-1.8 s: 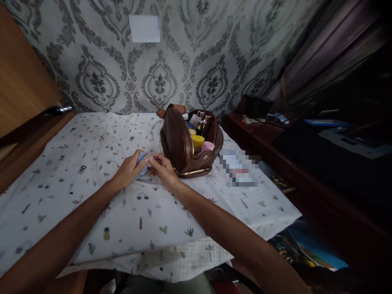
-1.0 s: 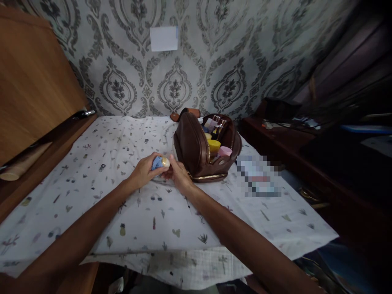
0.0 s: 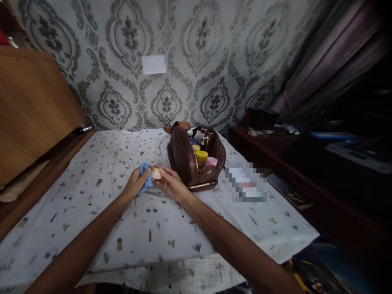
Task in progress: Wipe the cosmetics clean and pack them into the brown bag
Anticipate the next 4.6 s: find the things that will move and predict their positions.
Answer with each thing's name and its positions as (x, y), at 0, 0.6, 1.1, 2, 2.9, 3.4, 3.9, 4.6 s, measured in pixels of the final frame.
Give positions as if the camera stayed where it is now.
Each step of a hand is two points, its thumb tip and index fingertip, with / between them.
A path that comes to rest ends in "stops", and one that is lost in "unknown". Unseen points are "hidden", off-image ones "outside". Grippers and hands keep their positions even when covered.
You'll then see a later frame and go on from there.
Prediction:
blue cloth: (146, 176) (151, 178) (179, 171) (185, 170) stops
small cream-colored cosmetic jar: (156, 173) (162, 174) (201, 175) (194, 140) hidden hidden hidden hidden
left hand: (152, 168)/(153, 174) (157, 171)/(151, 179) (187, 160)/(187, 164) (185, 169)/(195, 159) stops
right hand: (160, 169)/(155, 167) (170, 169)/(163, 173) (207, 180)/(201, 166) (197, 142)/(194, 140) (189, 148)/(187, 145) (190, 148)/(189, 147) (196, 151)/(189, 148) (196, 157)/(189, 149)

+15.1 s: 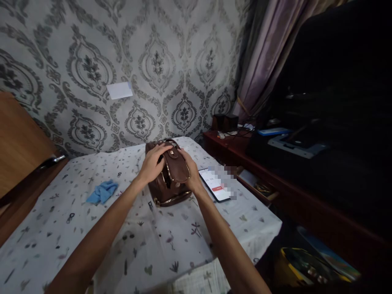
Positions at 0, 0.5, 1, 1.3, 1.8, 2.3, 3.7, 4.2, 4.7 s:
left hand: (163, 156)/(172, 146) (162, 164)/(171, 150) (173, 180)/(175, 160) (170, 176)/(175, 162) (169, 177)/(174, 163) (167, 177)/(176, 166) (155, 140)/(151, 147) (154, 139)/(152, 140) unknown
right hand: (178, 161)/(176, 149) (178, 166)/(178, 153) (181, 169)/(180, 155) (183, 167)/(182, 155) (185, 167)/(185, 155) (192, 165)/(190, 157) (178, 170)/(178, 157) stops

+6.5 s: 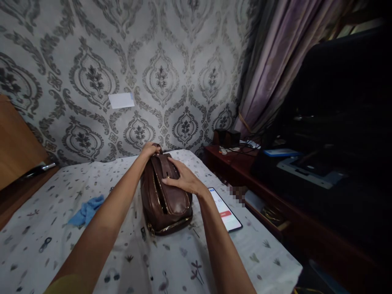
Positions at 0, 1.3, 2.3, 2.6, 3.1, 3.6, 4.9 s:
right hand: (162, 180)/(166, 158) (161, 172)/(164, 161) (159, 171)/(166, 159) (160, 171)/(167, 160) (160, 172)/(164, 160) (161, 172)/(166, 159) (159, 181)/(161, 163)

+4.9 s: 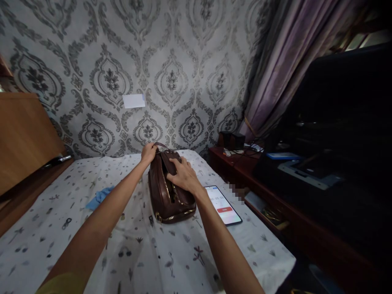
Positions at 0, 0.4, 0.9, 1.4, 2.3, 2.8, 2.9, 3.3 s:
left hand: (156, 146)/(159, 148) (158, 146)/(161, 150) (173, 153)/(177, 152) (168, 158)/(180, 157) (168, 150)/(173, 150) (169, 148)/(173, 150) (170, 148)/(173, 150) (170, 149)/(172, 154)
right hand: (168, 174)/(170, 159) (165, 172)/(169, 159) (182, 165)/(181, 157) (187, 165)/(184, 159) (182, 166)/(178, 160) stops

